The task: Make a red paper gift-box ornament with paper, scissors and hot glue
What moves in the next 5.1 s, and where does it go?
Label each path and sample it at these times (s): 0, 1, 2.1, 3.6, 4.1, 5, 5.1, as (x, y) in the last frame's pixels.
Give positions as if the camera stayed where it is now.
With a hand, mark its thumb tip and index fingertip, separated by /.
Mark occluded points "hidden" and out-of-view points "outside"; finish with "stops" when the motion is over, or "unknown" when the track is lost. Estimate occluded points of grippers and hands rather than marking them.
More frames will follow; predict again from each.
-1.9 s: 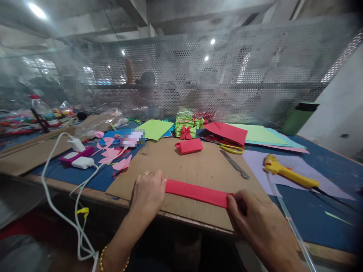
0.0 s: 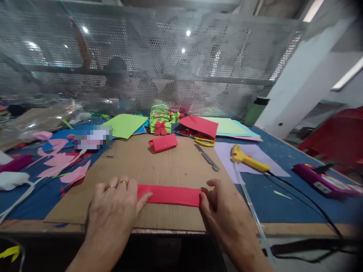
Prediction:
red paper strip: (166, 195) (173, 195) (167, 195) (166, 198) (167, 197) (163, 195) (163, 194)
left hand: (148, 190)/(132, 193) (151, 195)/(174, 192) (173, 226)/(180, 199) (173, 240)/(179, 201) (173, 236)/(178, 199) (178, 230)/(176, 193) (176, 207)/(181, 188)
right hand: (206, 191)/(207, 184) (167, 234)/(177, 199) (184, 229)/(181, 201) (255, 209)/(244, 198) (267, 165)/(265, 169) (208, 159)/(215, 158) (206, 160)/(211, 159)

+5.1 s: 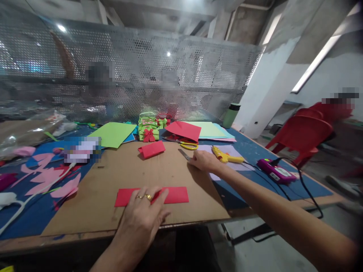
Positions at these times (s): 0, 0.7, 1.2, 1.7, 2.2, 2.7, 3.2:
red paper strip: (152, 196) (151, 198) (155, 204) stops
flat metal knife: (187, 156) (192, 158) (206, 214) (200, 220) (197, 224) (192, 223) (187, 222)
left hand: (163, 205)/(166, 189) (164, 198)/(171, 194) (163, 203)/(180, 197) (165, 211)/(181, 206) (161, 207)/(179, 205) (161, 208)/(180, 202) (150, 233)/(160, 204)
right hand: (189, 162)/(194, 160) (202, 166)/(205, 171) (222, 224)/(215, 230) (210, 220)/(210, 230) (210, 222)/(210, 235) unknown

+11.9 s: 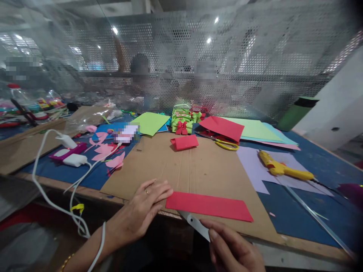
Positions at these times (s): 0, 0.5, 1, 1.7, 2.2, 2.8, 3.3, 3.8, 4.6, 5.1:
red paper strip: (208, 206) (208, 207) (207, 208) (216, 211) (216, 209) (212, 205) (192, 162) (199, 162) (203, 182) (209, 187)
red paper strip: hidden hidden hidden hidden hidden hidden hidden (162, 149) (151, 153) (151, 153)
flat metal knife: hidden hidden (246, 190) (216, 146) stops
left hand: (158, 202)/(173, 191) (155, 202)/(170, 181) (162, 206)/(177, 194) (195, 214)/(201, 202) (196, 202)/(200, 200) (188, 199)/(201, 197) (184, 159)/(181, 169) (147, 148)/(146, 155) (179, 179)/(186, 178) (197, 195)/(198, 184)

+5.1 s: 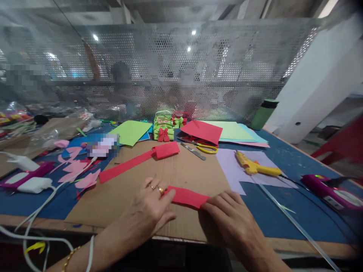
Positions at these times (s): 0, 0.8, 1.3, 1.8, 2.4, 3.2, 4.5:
red paper strip: (186, 197) (186, 211) (183, 208) (182, 207) (182, 207) (189, 208) (181, 207)
left hand: (175, 208)/(175, 195) (159, 212)/(166, 210) (158, 209)/(162, 216) (160, 206)/(158, 214) (159, 204)/(157, 211) (168, 214)/(191, 208) (146, 206)/(160, 201)
right hand: (212, 212)/(202, 211) (213, 217)/(206, 222) (206, 208)/(210, 218) (207, 206)/(209, 213) (213, 206)/(212, 209) (225, 208)/(212, 198) (182, 240)/(180, 211)

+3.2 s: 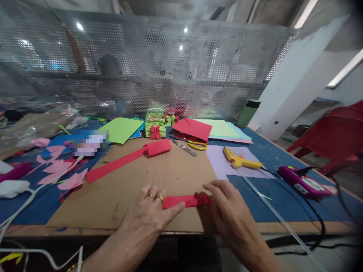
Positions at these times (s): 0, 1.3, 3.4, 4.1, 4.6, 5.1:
red paper strip: (180, 201) (172, 201) hidden (173, 198) (179, 200) (180, 201)
left hand: (160, 208)/(182, 201) (138, 203)/(152, 196) unknown
right hand: (213, 199)/(201, 191) (174, 232)/(171, 204) unknown

